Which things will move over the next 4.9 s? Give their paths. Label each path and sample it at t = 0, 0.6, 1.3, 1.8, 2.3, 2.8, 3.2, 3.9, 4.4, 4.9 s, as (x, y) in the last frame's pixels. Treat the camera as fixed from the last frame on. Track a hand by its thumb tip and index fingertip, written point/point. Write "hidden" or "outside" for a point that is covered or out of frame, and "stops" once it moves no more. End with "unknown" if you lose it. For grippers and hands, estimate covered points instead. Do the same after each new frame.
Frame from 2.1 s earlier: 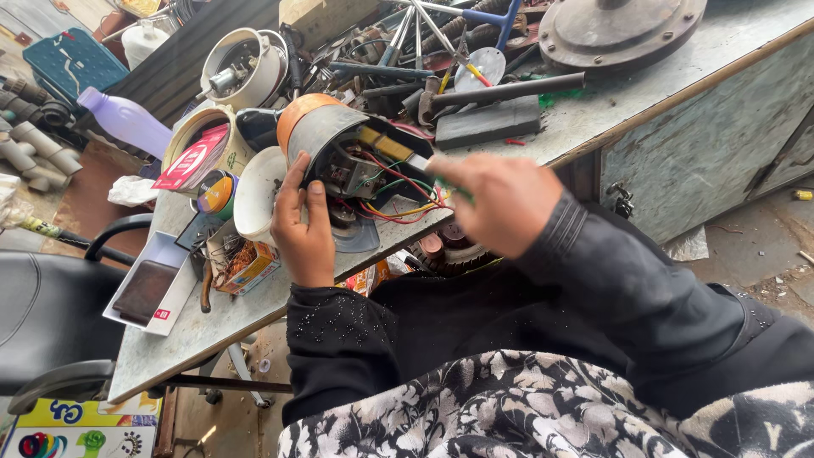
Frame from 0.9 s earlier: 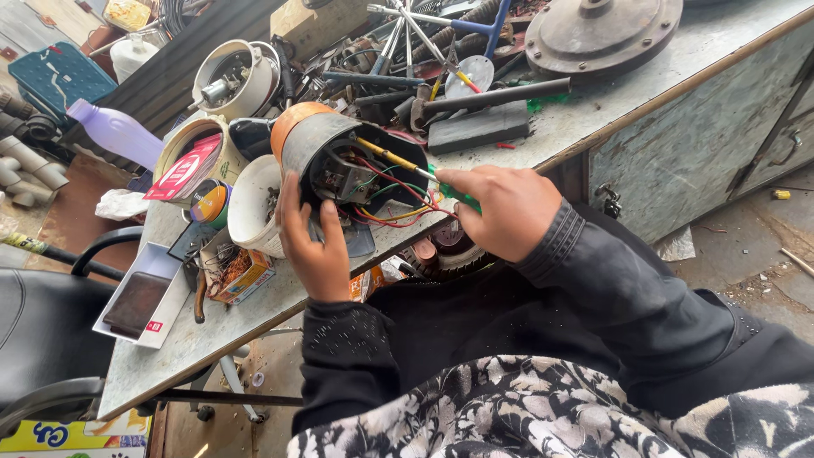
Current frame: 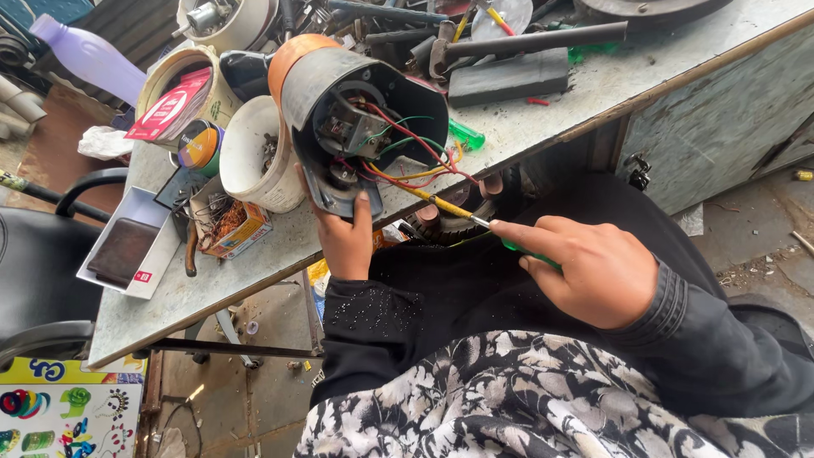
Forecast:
long green-handled screwdriver with yellow shaft: (473, 219) (468, 212) (453, 190) (442, 195) (435, 200) (436, 221) (469, 232) (391, 207) (391, 220) (392, 217)
left hand: (364, 196)/(298, 168) (372, 198)/(332, 170) (375, 198)/(316, 163) (374, 198)/(312, 163) stops
right hand: (521, 266)/(488, 221) (518, 261)/(492, 218) (486, 239)/(465, 198) (472, 236)/(454, 198) (466, 241)/(447, 204) (469, 269)/(455, 231) (517, 281)/(492, 238) (427, 253)/(405, 216) (422, 273)/(405, 226) (420, 264)/(403, 219)

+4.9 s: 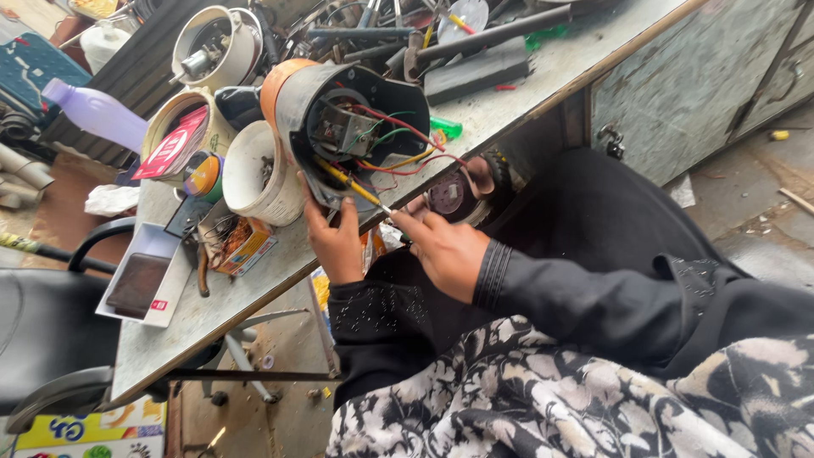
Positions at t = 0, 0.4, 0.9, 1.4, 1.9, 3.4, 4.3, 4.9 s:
right hand: (415, 248)/(393, 208) (417, 260)/(399, 218) (406, 251)/(393, 214) (413, 252)/(396, 216) (421, 254)/(402, 211) (425, 266)/(406, 221) (422, 247)/(402, 207) (422, 251)/(402, 209)

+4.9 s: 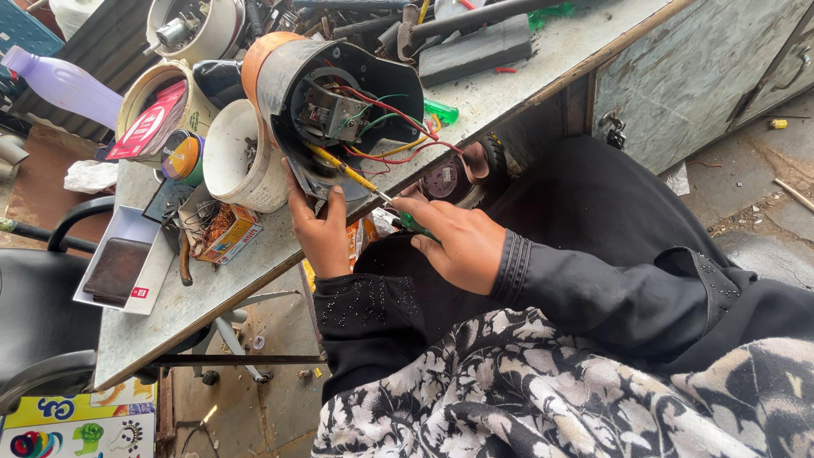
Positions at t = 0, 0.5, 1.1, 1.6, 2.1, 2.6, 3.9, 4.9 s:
long green-handled screwdriver with yellow shaft: (378, 192) (376, 193) (374, 191) (373, 189) (372, 184) (374, 179) (453, 4) (369, 5)
left hand: (335, 188)/(286, 159) (334, 189)/(285, 161) (334, 190)/(286, 161) (335, 188)/(286, 161) (338, 187)/(287, 161) (334, 184)/(333, 184) (261, 163)/(282, 142) (267, 101)/(295, 102)
right hand: (416, 243)/(394, 198) (415, 242)/(393, 198) (414, 240)/(394, 195) (416, 228)/(392, 191) (418, 229)/(391, 186) (425, 219)/(400, 177) (500, 48)/(479, 22) (343, 48)/(334, 63)

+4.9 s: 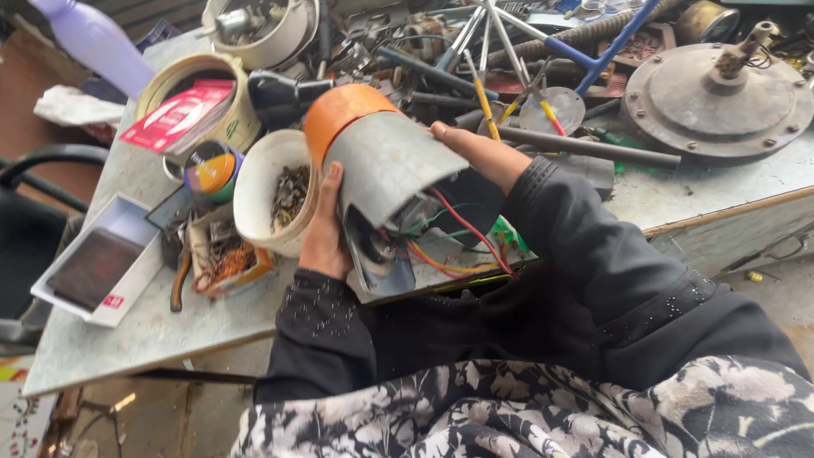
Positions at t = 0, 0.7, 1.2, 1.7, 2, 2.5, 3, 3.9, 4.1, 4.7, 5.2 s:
orange and grey mixer motor housing: (384, 172) (396, 139) (382, 121) (392, 138) (400, 164) (402, 203) (417, 226) (417, 226) (417, 226) (403, 199) (403, 201)
long green-handled screwdriver with yellow shaft: (496, 137) (496, 137) (496, 137) (496, 137) (496, 137) (496, 137) (540, 207) (541, 211) (580, 215) (796, 269) outside
left hand: (332, 166)/(353, 156) (393, 195)/(310, 124) (363, 135)/(280, 87) (313, 111)/(344, 104) (328, 142)/(345, 140) (314, 216)/(301, 175) (361, 338)/(333, 303) (403, 336)/(334, 295) (404, 338)/(340, 299) (344, 259)/(340, 234) (332, 262)/(334, 248)
right hand: (434, 132)/(411, 129) (459, 136)/(437, 84) (435, 86)/(420, 39) (428, 84)/(415, 51) (426, 91)/(410, 101) (489, 193)/(489, 149) (556, 293)/(544, 254) (575, 264)/(578, 233) (631, 269)/(620, 248) outside outside

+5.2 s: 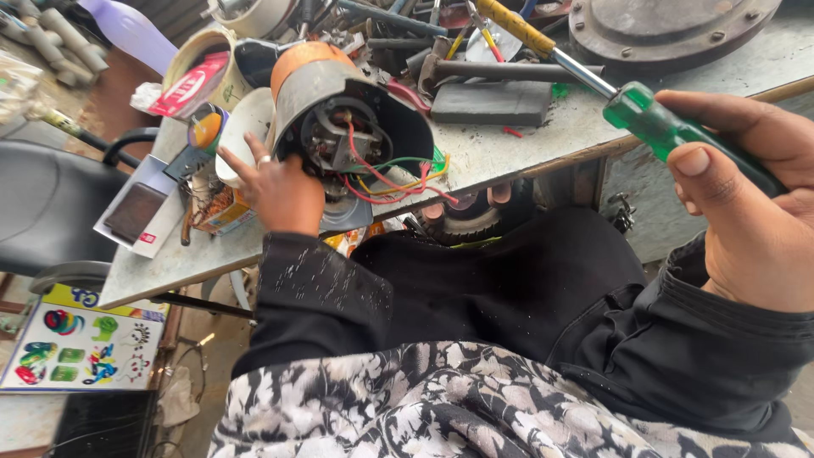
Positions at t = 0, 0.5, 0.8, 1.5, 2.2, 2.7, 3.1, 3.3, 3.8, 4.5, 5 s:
long green-handled screwdriver with yellow shaft: (557, 55) (561, 44) (555, 37) (520, 44) (512, 55) (517, 53) (515, 57) (518, 53) (505, 70) (489, 79) (496, 94)
left hand: (295, 180)/(300, 171) (304, 178)/(297, 159) (297, 133)/(301, 119) (292, 112)/(301, 109) (293, 115)/(302, 112) (294, 118)/(301, 113) (294, 116)/(301, 111) (294, 116)/(301, 112) (299, 116)/(304, 110) (291, 121)/(292, 109) (296, 116)/(298, 101)
right hand: (668, 149)/(676, 103) (697, 149)/(703, 97) (728, 162)/(734, 106) (719, 177)/(726, 118) (704, 175)/(709, 115) (710, 171)/(712, 117) (700, 170)/(696, 114) (700, 165)/(704, 106) (664, 173)/(667, 115) (636, 173)/(638, 114) (607, 180)/(610, 123)

